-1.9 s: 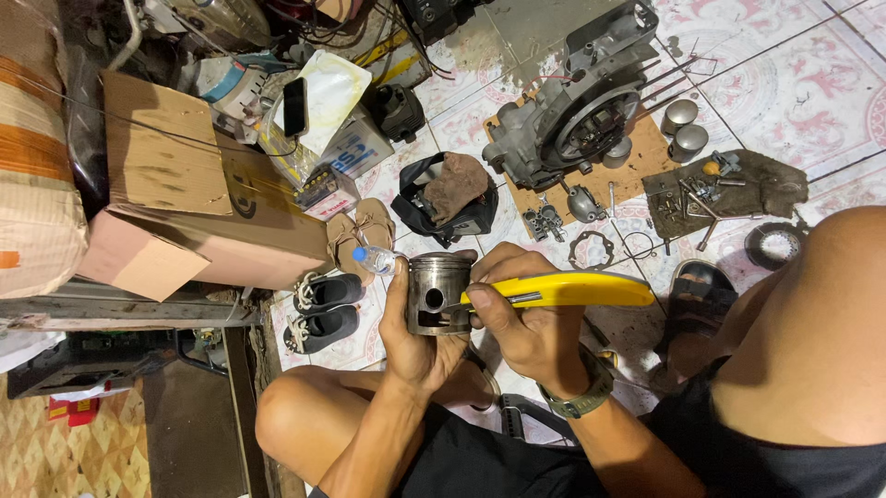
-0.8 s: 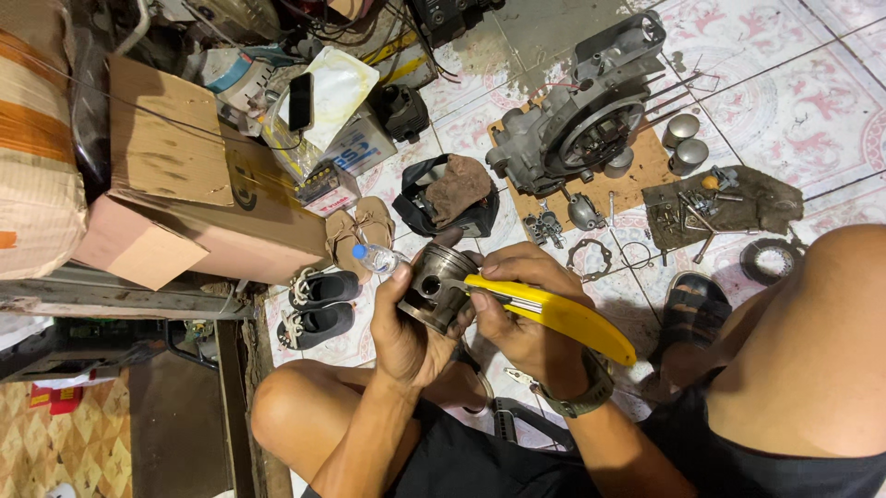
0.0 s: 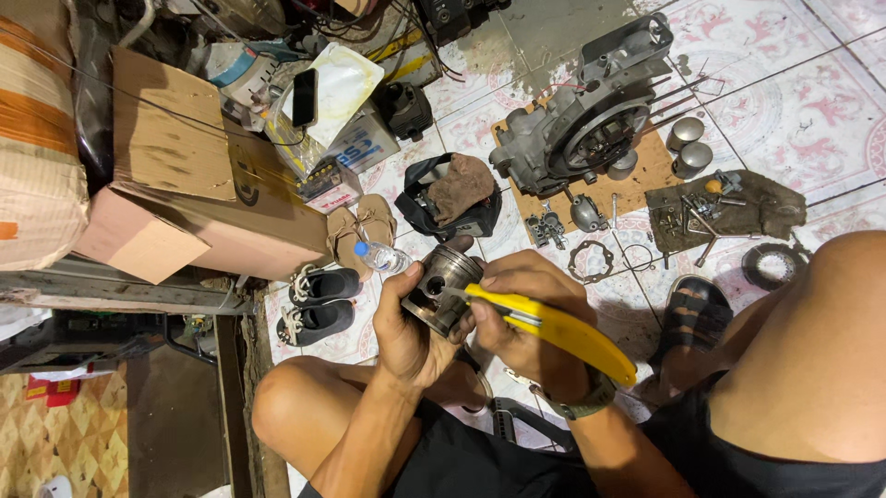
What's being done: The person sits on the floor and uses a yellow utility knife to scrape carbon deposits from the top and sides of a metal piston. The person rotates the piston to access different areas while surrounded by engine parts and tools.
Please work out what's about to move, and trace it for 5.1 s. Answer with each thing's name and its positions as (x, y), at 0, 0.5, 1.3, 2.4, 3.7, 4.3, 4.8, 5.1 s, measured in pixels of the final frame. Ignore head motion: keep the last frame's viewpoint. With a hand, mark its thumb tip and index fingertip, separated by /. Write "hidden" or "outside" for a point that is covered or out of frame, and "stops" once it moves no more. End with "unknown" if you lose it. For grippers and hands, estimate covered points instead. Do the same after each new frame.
metal piston: (443, 290) (443, 291) (438, 292) (439, 293) (437, 294) (446, 284) (469, 296) (480, 300)
yellow utility knife: (551, 325) (553, 327) (552, 331) (559, 328) (559, 331) (565, 334) (602, 285) (595, 290)
left hand: (416, 267)/(466, 239) (415, 269)/(465, 239) (410, 268)/(466, 239) (413, 269)/(468, 239) (412, 271)/(465, 236) (422, 266)/(472, 230) (440, 270)/(486, 267) (457, 277)/(496, 280)
right hand: (472, 300)/(488, 285) (475, 300)/(491, 285) (469, 309)/(485, 289) (480, 296)/(496, 280) (475, 310)/(491, 290) (479, 314)/(497, 297) (549, 276)/(550, 264) (543, 282)/(541, 270)

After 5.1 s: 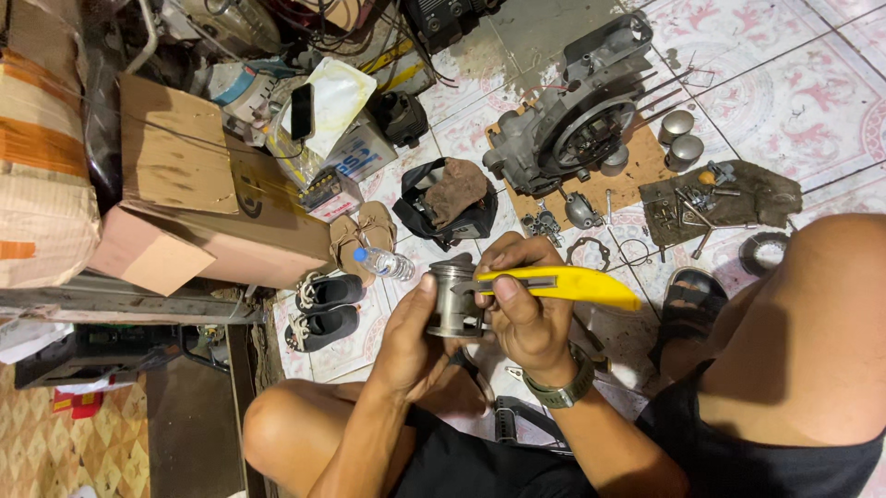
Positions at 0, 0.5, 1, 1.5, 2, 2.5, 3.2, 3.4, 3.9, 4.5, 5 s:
metal piston: (455, 299) (462, 295) (446, 293) (428, 290) (423, 284) (418, 283) (410, 282) stops
yellow utility knife: (552, 284) (567, 270) (554, 279) (524, 314) (513, 322) (516, 313) (503, 328) (505, 332) (504, 341) (506, 332) (509, 330)
left hand: (432, 278)/(471, 279) (495, 341)/(472, 243) (416, 270)/(450, 244) (393, 269)/(424, 237) (387, 268)/(409, 235) (374, 271)/(386, 247) (361, 276)/(378, 250) (358, 279)/(372, 254) (357, 280)/(369, 254) (357, 277)/(381, 249) (360, 279)/(380, 251)
right hand: (502, 278)/(504, 267) (524, 260)/(524, 249) (497, 273)/(505, 259) (449, 304)/(463, 288) (434, 304)/(451, 295) (448, 292)/(461, 282) (431, 306)/(447, 293) (438, 309)/(454, 295) (438, 315)/(450, 305) (436, 313)/(451, 297) (438, 310)/(453, 294)

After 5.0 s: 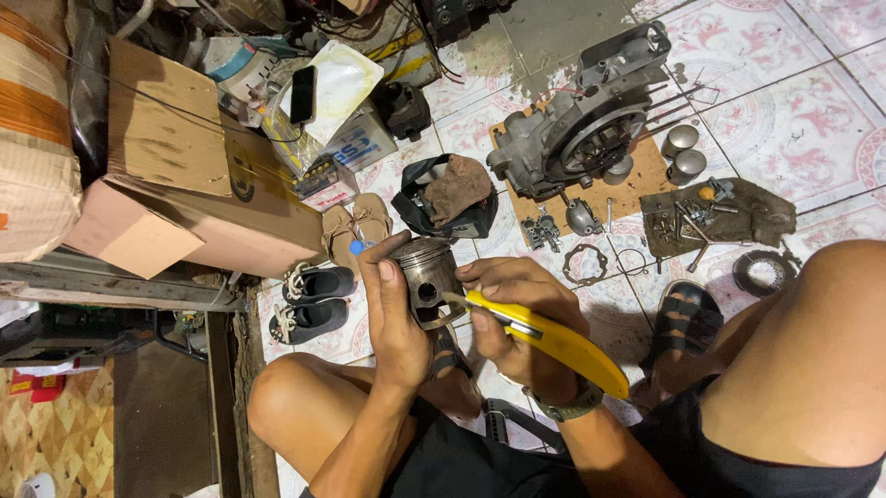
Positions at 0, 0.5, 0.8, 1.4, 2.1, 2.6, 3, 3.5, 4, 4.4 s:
metal piston: (432, 282) (430, 283) (429, 282) (430, 282) (430, 282) (432, 283) (431, 283) (436, 277) (450, 228) (471, 198)
yellow utility knife: (548, 336) (544, 332) (544, 329) (542, 332) (543, 330) (546, 329) (544, 329) (550, 323) (584, 254) (614, 214)
left hand: (382, 270)/(403, 242) (383, 270)/(406, 241) (380, 265)/(403, 238) (378, 266)/(401, 239) (381, 267)/(405, 241) (380, 266)/(405, 240) (381, 265)/(407, 241) (382, 254)/(411, 231) (405, 189)/(447, 181) (434, 148)/(471, 147)
right hand: (472, 310)/(489, 294) (470, 314)/(480, 300) (473, 313)/(484, 297) (470, 318)/(478, 298) (472, 313)/(478, 297) (473, 317)/(478, 298) (471, 318)/(476, 298) (473, 312)/(479, 288) (485, 243)/(495, 214) (517, 201)/(528, 174)

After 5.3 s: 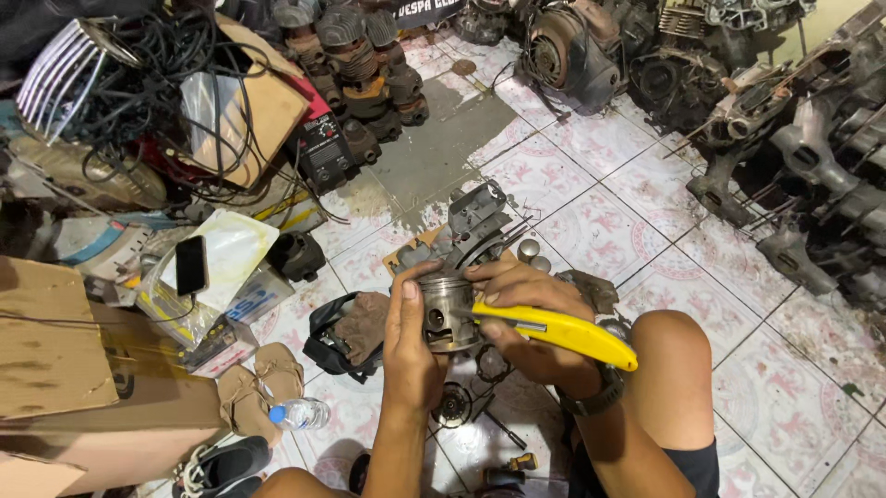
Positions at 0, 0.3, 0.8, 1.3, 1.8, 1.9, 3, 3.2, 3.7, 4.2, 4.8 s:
metal piston: (448, 311) (453, 307) (451, 310) (458, 318) (452, 328) (451, 328) (441, 326) (438, 328) (436, 333) (433, 337) (431, 339)
yellow utility knife: (555, 328) (559, 327) (567, 325) (585, 337) (582, 352) (579, 351) (557, 363) (554, 367) (560, 369) (550, 390) (547, 392)
left hand: (409, 287)/(438, 271) (407, 288)/(436, 264) (406, 296)/(429, 265) (434, 307)/(439, 279) (436, 324)/(440, 279) (435, 325)/(440, 278) (411, 297)/(450, 261) (412, 301)/(452, 264) (409, 311)/(452, 276) (402, 317)/(445, 279) (403, 322)/(444, 282)
right hand: (483, 326)/(489, 306) (491, 312)/(494, 299) (501, 309)/(507, 291) (529, 322)/(531, 305) (521, 335)/(530, 314) (517, 337)/(529, 316) (482, 350)/(494, 330) (478, 359)/(487, 339) (494, 360)/(494, 335) (472, 382)/(479, 354) (475, 377)/(478, 356)

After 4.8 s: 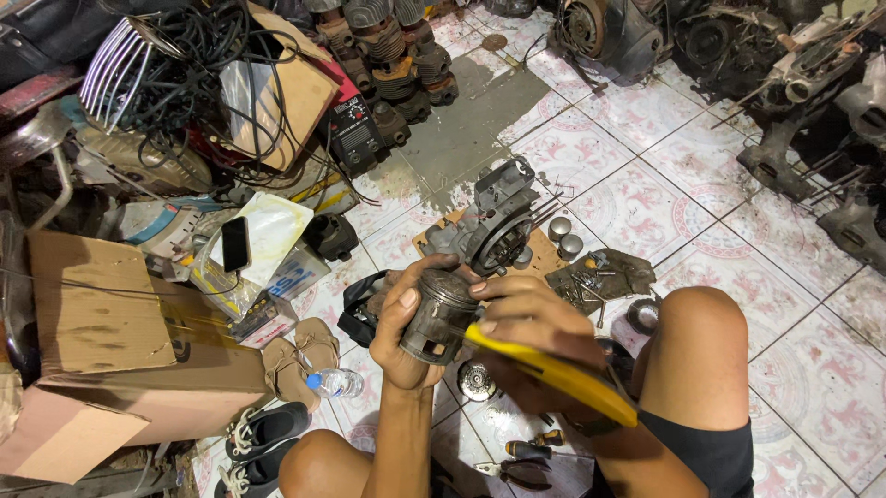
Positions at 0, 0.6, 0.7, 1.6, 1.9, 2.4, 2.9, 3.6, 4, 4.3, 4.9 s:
yellow utility knife: (552, 368) (557, 364) (561, 366) (566, 366) (567, 367) (567, 380) (565, 379) (575, 380) (568, 387) (571, 385) (573, 382)
right hand: (480, 352)/(484, 332) (492, 351)/(492, 320) (487, 347)/(490, 328) (487, 349)/(493, 330) (487, 346)/(494, 328) (486, 360)/(488, 340) (488, 357)/(490, 339) (503, 360)/(501, 335) (494, 359)/(497, 336) stops

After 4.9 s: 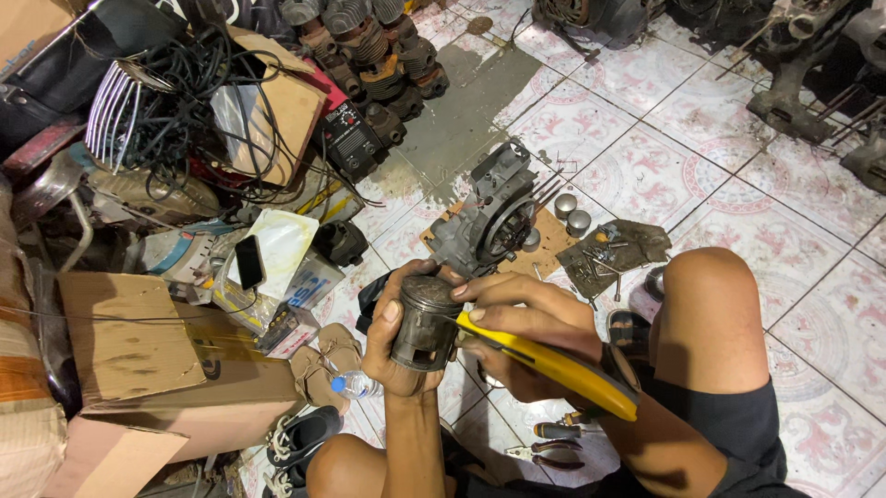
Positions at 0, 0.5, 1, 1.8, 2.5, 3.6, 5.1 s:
metal piston: (426, 322) (431, 323) (430, 322) (432, 319) (435, 320) (431, 314) (443, 301)
yellow utility knife: (548, 361) (549, 364) (543, 370) (540, 362) (556, 352) (583, 336) (552, 327)
left hand: (394, 309)/(427, 267) (399, 304)/(441, 260) (394, 300)/(436, 261) (396, 297)/(436, 258) (399, 303)/(433, 259) (422, 339)/(399, 287) (381, 305)/(421, 251)
right hand: (470, 347)/(471, 325) (469, 350)/(468, 327) (462, 355)/(463, 336) (468, 350)/(465, 327) (479, 335)/(486, 305) (516, 339)/(518, 307) (471, 321)/(477, 297)

